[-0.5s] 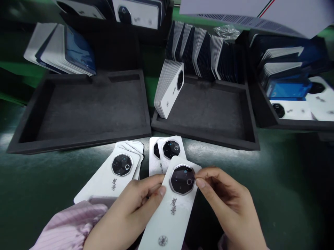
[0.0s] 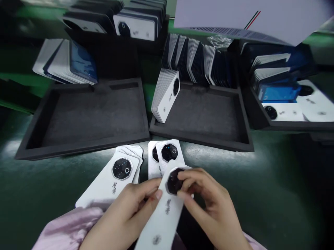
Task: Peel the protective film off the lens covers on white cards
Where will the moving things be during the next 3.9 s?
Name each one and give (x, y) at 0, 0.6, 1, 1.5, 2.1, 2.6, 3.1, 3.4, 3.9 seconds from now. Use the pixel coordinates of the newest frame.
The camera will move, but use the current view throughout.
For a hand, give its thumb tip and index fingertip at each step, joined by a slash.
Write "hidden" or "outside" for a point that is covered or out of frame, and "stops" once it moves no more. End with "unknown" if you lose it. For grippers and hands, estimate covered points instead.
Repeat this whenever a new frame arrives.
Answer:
white card with black lens cover: (166, 208) (114, 190) stops
white card with black lens cover: (171, 158) (174, 172) (182, 183) (168, 192) (178, 203) (179, 206) (179, 207) (182, 210) (181, 207)
left hand: (161, 187)/(168, 187) (103, 176)/(101, 165) (161, 176)/(163, 184) (169, 184)/(166, 202) (176, 200)/(167, 218) (176, 200)/(167, 220) (183, 204)/(172, 222) (184, 209)/(172, 227) (178, 202)/(170, 221)
right hand: (186, 184)/(186, 180) (168, 178)/(185, 166) (186, 175)/(197, 187) (186, 184)/(187, 177) (199, 178)/(199, 176) (199, 178)/(198, 182) (195, 178)/(194, 175) (198, 175)/(195, 180) (198, 176)/(195, 184)

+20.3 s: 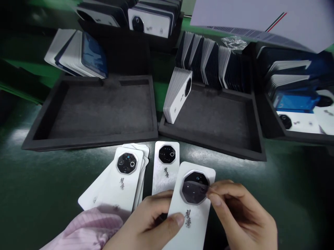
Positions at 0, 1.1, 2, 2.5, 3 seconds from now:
white card with black lens cover: (188, 217) (186, 214) (185, 211) (164, 206) (113, 189)
white card with black lens cover: (166, 173) (166, 173) (166, 173) (166, 173) (175, 167)
clear protective film: (196, 188) (192, 184) (190, 183) hidden hidden
left hand: (196, 210)/(208, 231) (193, 208)/(208, 214) (187, 207)/(206, 224) (163, 198)/(169, 182) (111, 181)/(106, 159)
right hand: (210, 192)/(211, 198) (205, 186)/(206, 191) (206, 181)/(213, 182) (182, 180)/(196, 157) (174, 174)/(185, 151)

